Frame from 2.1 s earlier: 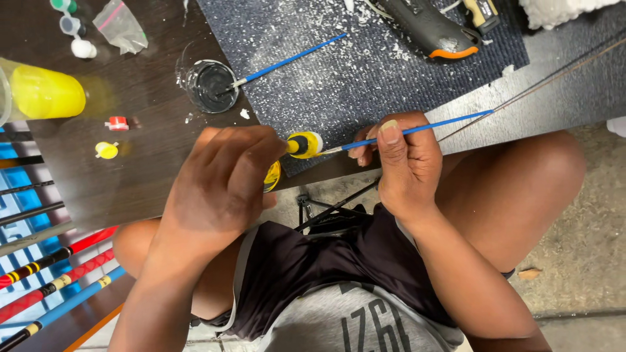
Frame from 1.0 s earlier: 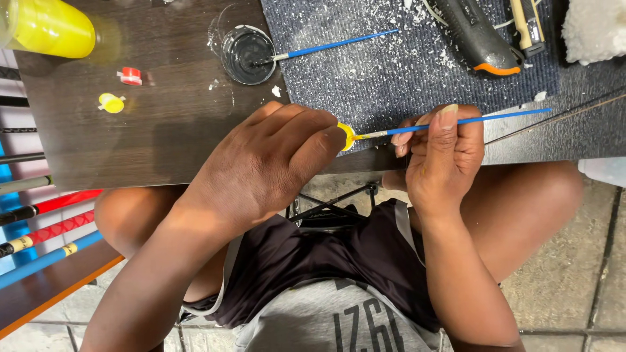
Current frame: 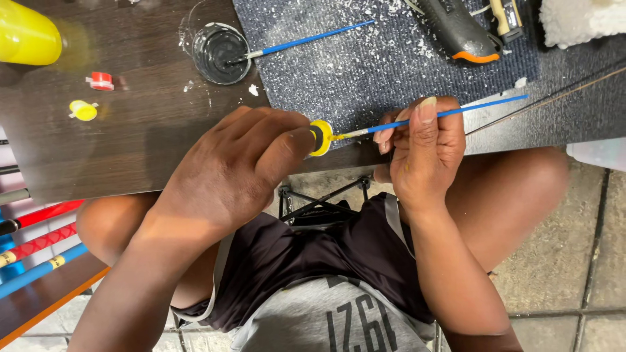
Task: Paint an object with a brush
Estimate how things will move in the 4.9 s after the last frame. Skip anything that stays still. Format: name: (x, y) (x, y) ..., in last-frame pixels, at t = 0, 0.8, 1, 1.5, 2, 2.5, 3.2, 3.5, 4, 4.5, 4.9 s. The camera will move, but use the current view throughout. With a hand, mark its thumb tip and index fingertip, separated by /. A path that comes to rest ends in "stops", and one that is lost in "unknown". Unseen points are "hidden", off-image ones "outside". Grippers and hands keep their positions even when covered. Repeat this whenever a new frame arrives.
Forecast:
yellow, black and white foam fishing float: (321, 138) (320, 137) (319, 136) (318, 136) (318, 138) (299, 111) (267, 113) (271, 108) (284, 96) (290, 97) (293, 97)
blue paintbrush with yellow tip: (430, 117) (423, 119) (425, 119) (430, 115) (432, 119) (424, 144) (430, 143) (420, 137) (422, 127) (399, 147) (391, 147)
left hand: (260, 145)/(307, 137) (240, 160)/(302, 138) (244, 152)/(299, 139) (245, 153)/(292, 143) (240, 157)/(288, 146) (225, 112)/(229, 108) (223, 144)/(210, 143) (236, 163)/(201, 180) (267, 143)/(244, 150) (260, 138)/(247, 142) (267, 142)/(256, 143)
right hand: (427, 109)/(417, 121) (415, 111)/(406, 125) (418, 111)/(408, 125) (421, 108)/(409, 119) (423, 112)/(412, 125) (430, 142)/(413, 141) (428, 148)/(413, 135) (428, 140)/(406, 132) (424, 122)/(413, 124) (384, 142)/(378, 136) (374, 141)/(369, 134)

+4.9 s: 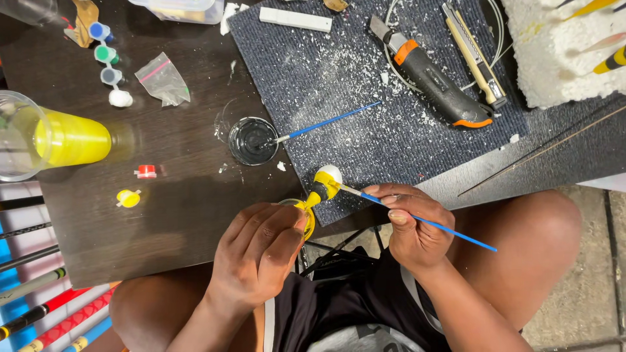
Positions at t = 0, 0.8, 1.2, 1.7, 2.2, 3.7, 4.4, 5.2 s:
yellow, black and white foam fishing float: (325, 184) (324, 182) (74, 176) outside outside (202, 215) (356, 188) (370, 196)
blue paintbrush with yellow tip: (413, 215) (432, 212) (398, 196) outside (7, 113) (433, 228) (436, 222) (442, 237)
left hand: (303, 223)/(298, 230) (302, 223)/(292, 230) (23, 252)/(22, 273) outside outside (175, 266)/(155, 272) (336, 219)/(324, 224) (347, 210)/(366, 197)
right hand: (397, 212)/(391, 204) (419, 211)/(409, 203) (406, 205)/(387, 187) outside/(16, 145) (24, 141)/(36, 125) (442, 246)/(444, 223) (440, 232)/(424, 214) (448, 242)/(430, 227)

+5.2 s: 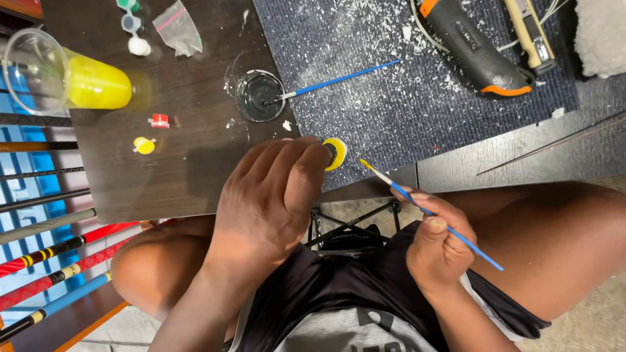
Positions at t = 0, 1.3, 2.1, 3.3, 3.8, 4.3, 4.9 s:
blue paintbrush with yellow tip: (430, 215) (393, 223) (388, 219) (366, 235) (381, 223) (382, 224) (387, 210)
left hand: (307, 167)/(328, 154) (307, 162)/(319, 157) (307, 163)/(314, 156) stops
right hand: (435, 221)/(421, 203) (391, 232)/(378, 208) (389, 231)/(376, 203) (365, 251)/(359, 225) (379, 233)/(369, 205) (379, 235)/(371, 207) (385, 223)/(376, 196)

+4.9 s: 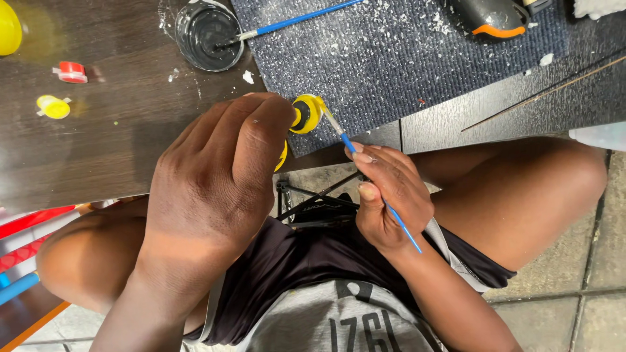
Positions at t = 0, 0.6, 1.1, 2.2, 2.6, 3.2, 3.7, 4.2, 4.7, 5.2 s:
yellow, black and white foam fishing float: (305, 114) (307, 115) (307, 114) (231, 123) (276, 187) (311, 241) (315, 237) (317, 198) (287, 196) (280, 176)
blue paintbrush with yellow tip: (370, 176) (368, 187) (365, 193) (369, 237) (427, 180) (407, 212) (416, 168) (410, 77) (330, 44) (304, 52)
left hand: (265, 137)/(282, 115) (270, 135)/(285, 116) (263, 134)/(281, 116) (161, 155)/(124, 172) (216, 234)/(187, 249) (255, 279)/(231, 295) (260, 298)/(233, 318) (249, 275)/(268, 233) (243, 301)/(235, 116) (269, 249)/(280, 120)
right hand: (369, 190)/(356, 161) (367, 202)/(357, 171) (362, 208)/(353, 180) (374, 255)/(358, 225) (411, 206)/(428, 180) (383, 228)/(401, 215) (371, 223)/(396, 176) (371, 189)/(374, 91) (328, 170)/(292, 67) (308, 153)/(265, 66)

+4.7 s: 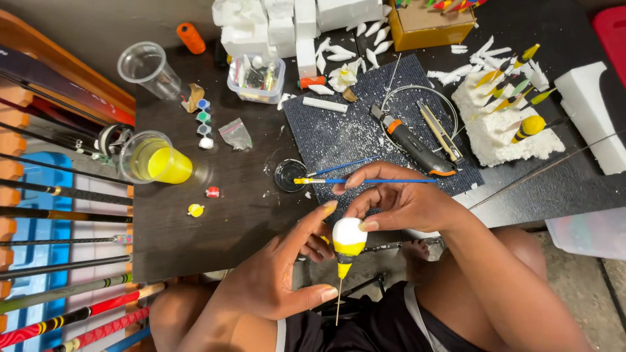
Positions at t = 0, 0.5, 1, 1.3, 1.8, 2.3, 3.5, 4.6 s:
yellow, black and white foam fishing float: (348, 242) (340, 239) (337, 240) (336, 239) (337, 234) (318, 223) (304, 233) (294, 241)
blue paintbrush with yellow tip: (366, 181) (352, 183) (349, 185) (347, 185) (349, 182) (402, 179) (393, 257) (381, 264)
left hand: (330, 291)/(329, 206) (333, 283)/(338, 213) (333, 277)/(330, 216) (335, 285)/(327, 211) (342, 324)/(334, 223) (336, 303)/(307, 212) (314, 321)/(289, 212) (273, 323)/(259, 210)
right hand: (367, 229)/(351, 188) (355, 226)/(335, 189) (352, 228)/(333, 190) (351, 227)/(332, 190) (349, 221)/(333, 187) (396, 183)/(388, 178) (384, 261)/(384, 254) (379, 269)/(374, 263)

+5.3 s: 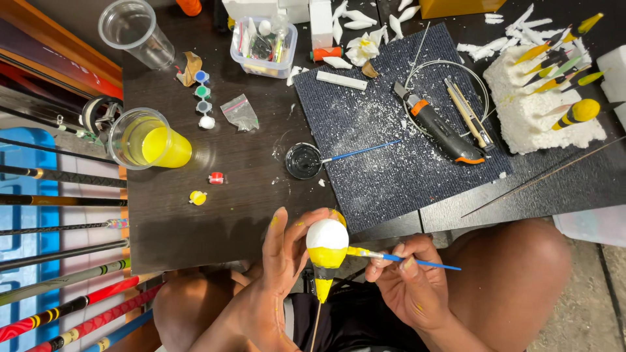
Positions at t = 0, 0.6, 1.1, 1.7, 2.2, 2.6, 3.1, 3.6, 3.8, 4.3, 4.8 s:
yellow, black and white foam fishing float: (327, 251) (325, 253) (331, 236) (338, 233) (340, 236) (339, 236) (340, 230) (342, 231) (341, 232) (344, 239) (348, 242)
blue paintbrush with yellow tip: (404, 259) (398, 261) (428, 292) (407, 298) (416, 299) (436, 295) (416, 301) (414, 299) (436, 296) (449, 286) (448, 276)
left hand: (311, 327)/(280, 213) (286, 218)/(324, 213) (352, 306)/(307, 247) (359, 295)/(323, 246) (360, 301)/(326, 249) (359, 310)/(324, 248) (362, 306)/(330, 239) (361, 309)/(330, 236) (362, 317)/(325, 235) (354, 335)/(336, 213) (352, 343)/(339, 216)
right hand: (405, 264)/(400, 258) (400, 265)/(393, 259) (411, 284)/(398, 269) (390, 293)/(392, 283) (399, 293)/(402, 281) (417, 285)/(404, 278) (396, 285)/(382, 279) (396, 285)/(387, 280) (416, 283)/(406, 278) (432, 280)/(429, 270) (436, 271)/(432, 267)

